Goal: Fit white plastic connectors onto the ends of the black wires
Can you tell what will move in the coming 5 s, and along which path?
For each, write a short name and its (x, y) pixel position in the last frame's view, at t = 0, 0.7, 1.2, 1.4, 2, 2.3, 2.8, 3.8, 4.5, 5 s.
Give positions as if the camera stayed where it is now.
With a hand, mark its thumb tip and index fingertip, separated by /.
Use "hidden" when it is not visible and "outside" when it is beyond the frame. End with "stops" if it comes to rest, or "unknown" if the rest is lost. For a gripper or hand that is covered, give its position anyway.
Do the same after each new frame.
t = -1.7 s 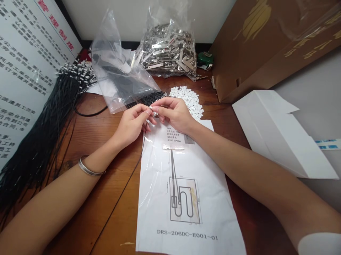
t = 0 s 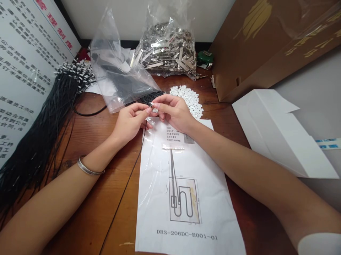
black wire: (133, 171) (125, 171) (124, 171) (124, 171) (122, 172) (122, 172) (123, 172) (124, 172) (119, 172) (116, 172)
right hand: (152, 105)/(153, 104) (152, 104)/(152, 103) (151, 107)/(152, 106) (150, 106)/(151, 106) (151, 106)/(152, 105) (151, 106)/(152, 105) (151, 106)/(152, 106) (150, 108)/(152, 108) (150, 110)/(152, 109) (148, 111)/(152, 112)

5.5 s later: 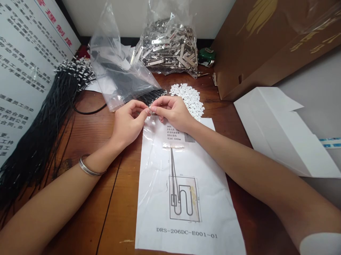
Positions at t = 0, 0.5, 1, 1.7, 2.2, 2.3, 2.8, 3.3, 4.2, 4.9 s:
left hand: (151, 110)/(148, 112) (151, 109)/(149, 112) (150, 109)/(147, 111) (154, 110)/(150, 114) (154, 109)/(150, 112) (154, 109)/(150, 112) (154, 110)/(149, 114) (155, 110)/(149, 114) (159, 111)/(152, 114) (158, 107)/(151, 112)
right hand: (147, 109)/(152, 110) (149, 107)/(152, 108) (148, 107)/(153, 109) (153, 110)/(157, 119) (153, 110)/(159, 119) (153, 110)/(159, 120) (151, 111)/(156, 120) (151, 111)/(156, 121) (151, 110)/(156, 119) (153, 109)/(158, 117)

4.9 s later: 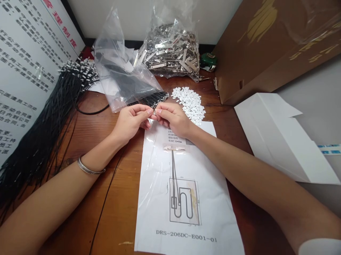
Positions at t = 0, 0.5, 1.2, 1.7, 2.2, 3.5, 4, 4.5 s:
black wire: (115, 171) (114, 171) (112, 172) (112, 172) (112, 171) (114, 170) (124, 169) (124, 170)
small flat metal strip: (155, 113) (154, 113) (154, 115) (155, 115) (155, 115) (154, 120) (154, 115) (154, 114)
left hand: (160, 110)/(153, 114) (159, 111)/(153, 114) (158, 114)/(153, 117) (160, 116)/(153, 118) (162, 114)/(154, 117) (154, 109)/(150, 111) (157, 109)/(151, 111) (157, 109)/(152, 112)
right hand: (155, 111)/(161, 120) (155, 111)/(160, 120) (154, 114)/(157, 123) (154, 116)/(158, 124) (154, 115)/(157, 123) (152, 109)/(153, 110) (155, 108)/(149, 109) (156, 109)/(150, 110)

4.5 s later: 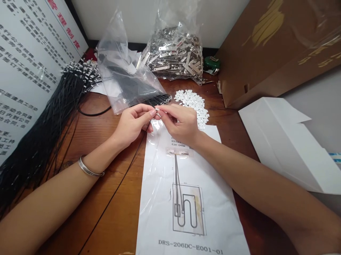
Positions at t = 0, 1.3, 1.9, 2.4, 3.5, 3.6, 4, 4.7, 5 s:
black wire: (126, 174) (122, 173) (121, 173) (119, 175) (133, 173) (133, 173) (135, 174) (92, 111) (66, 128)
left hand: (161, 111)/(156, 114) (161, 114)/(156, 117) (162, 116)/(155, 119) (160, 118)/(155, 120) (160, 111)/(154, 115) (160, 111)/(154, 115) (159, 113)/(155, 114) (99, 78)/(110, 100) (57, 81)/(84, 81)
right hand: (160, 112)/(153, 112) (159, 113)/(161, 120) (158, 114)/(161, 121) (157, 116)/(161, 122) (158, 113)/(154, 112) (159, 112)/(154, 112) (161, 108)/(157, 111) (169, 97)/(168, 98) (169, 98)/(167, 101)

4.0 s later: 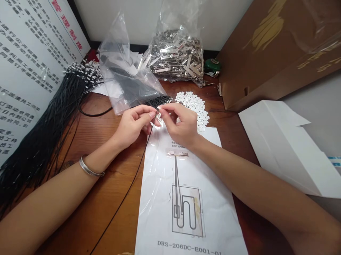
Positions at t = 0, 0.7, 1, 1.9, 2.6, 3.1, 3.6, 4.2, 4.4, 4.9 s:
black wire: (136, 175) (94, 112) (68, 128) hidden hidden hidden hidden hidden hidden hidden
small flat metal strip: (159, 116) hidden hidden (164, 114) (158, 115) (158, 115) (159, 116) (171, 102) (184, 105) (184, 109)
left hand: (160, 115)/(156, 116) (102, 80)/(112, 101) (60, 82)/(87, 82) (64, 76)/(79, 91) (142, 109)/(148, 108) (145, 108)/(149, 110) (148, 98)/(147, 106) (143, 100)/(143, 106) (142, 101)/(142, 107) (153, 108)/(151, 115)
right hand: (162, 110)/(158, 113) (170, 99)/(169, 101) (170, 100)/(168, 103) (161, 114)/(154, 110) (156, 116)/(151, 109) (155, 115)/(148, 108) (157, 116)/(144, 102) (170, 102)/(164, 95) (181, 105)/(181, 98) (183, 107)/(179, 109)

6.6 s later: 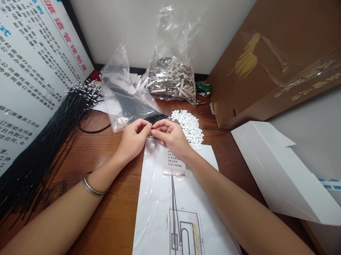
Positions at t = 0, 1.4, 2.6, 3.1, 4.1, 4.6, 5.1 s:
small flat metal strip: (151, 136) (151, 135) (155, 136) (156, 135) (158, 132) (160, 134) hidden
black wire: hidden (146, 128) (74, 156) (130, 192) (145, 192) (144, 195) (142, 192)
left hand: (151, 125)/(149, 131) (146, 130)/(151, 121) (104, 81)/(122, 96) (157, 126)/(157, 136) (161, 139)/(161, 147) (164, 130)/(160, 139) (163, 133)/(161, 137)
right hand: (148, 133)/(153, 129) (152, 133)/(152, 130) (150, 131)/(151, 126) (154, 124)/(155, 124) (156, 124)/(157, 124) (158, 123)/(157, 122) (162, 121)/(159, 120)

